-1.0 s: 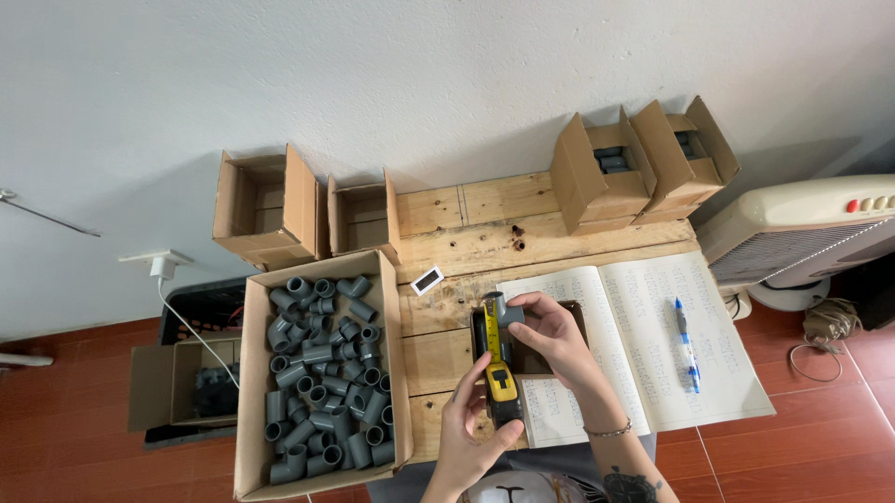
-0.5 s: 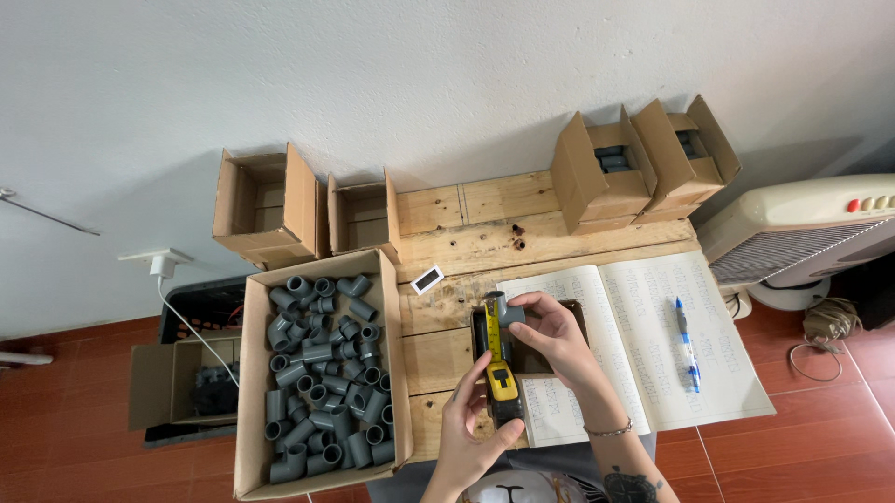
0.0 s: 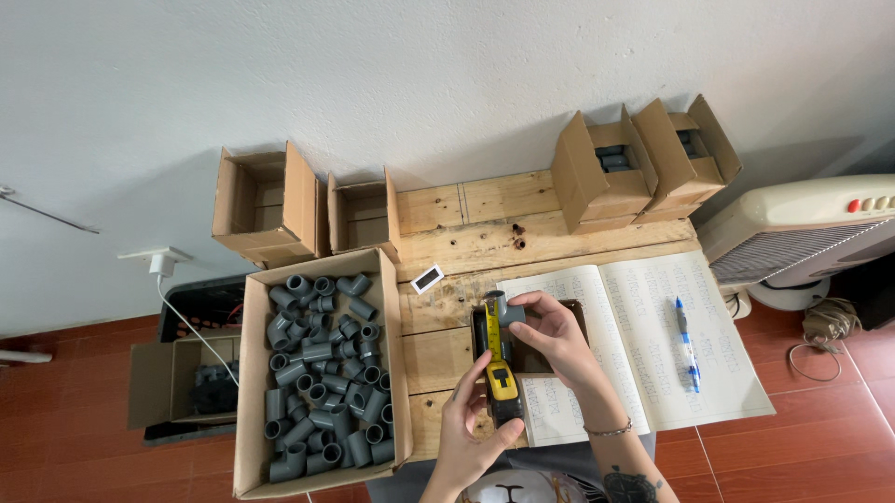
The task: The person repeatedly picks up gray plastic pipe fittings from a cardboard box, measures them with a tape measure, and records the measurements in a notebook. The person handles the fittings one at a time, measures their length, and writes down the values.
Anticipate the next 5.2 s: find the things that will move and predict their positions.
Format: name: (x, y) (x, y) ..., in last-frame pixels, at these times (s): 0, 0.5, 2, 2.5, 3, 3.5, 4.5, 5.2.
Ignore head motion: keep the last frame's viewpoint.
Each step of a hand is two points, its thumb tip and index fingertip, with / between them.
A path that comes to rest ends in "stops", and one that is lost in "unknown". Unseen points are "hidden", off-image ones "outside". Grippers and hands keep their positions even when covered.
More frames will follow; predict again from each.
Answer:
yellow and black tape measure: (502, 390) (503, 392) (516, 400) (505, 394) (515, 397) (516, 397) (517, 397) (450, 370)
gray plastic pipe fitting: (506, 310) (513, 311) (527, 311) (512, 303) (504, 306) (504, 306) (504, 305) (522, 302)
left hand: (521, 415)/(491, 350) (520, 424)/(494, 355) (529, 430)/(505, 359) (522, 424)/(495, 356) (530, 427)/(504, 357) (532, 427)/(506, 358) (532, 425)/(506, 356) (477, 393)/(432, 342)
right hand: (512, 325)/(512, 307) (526, 309)/(511, 300) (538, 300)/(510, 298) (538, 302)/(517, 291) (525, 313)/(513, 304) (524, 313)/(513, 304) (524, 313)/(513, 304) (540, 311)/(527, 289)

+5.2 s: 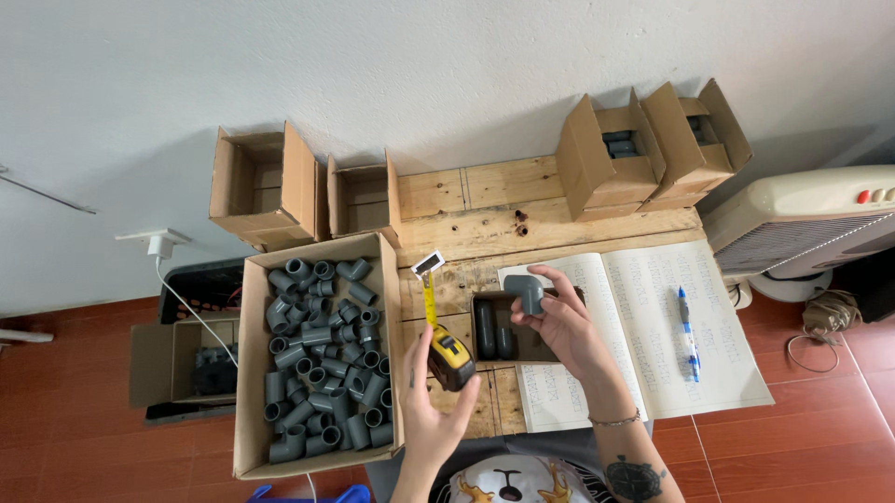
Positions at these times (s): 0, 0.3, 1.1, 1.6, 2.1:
gray plastic pipe fitting: (524, 291) (529, 299) (507, 314) stops
left hand: (478, 381)/(433, 329) (468, 370)/(438, 325) (509, 363)/(498, 351) (511, 359)/(505, 345) (517, 357)/(511, 331)
right hand: (543, 299)/(530, 278) (539, 309)/(526, 291) (505, 316)/(519, 324) (555, 312)/(555, 304) (685, 319)/(691, 290)

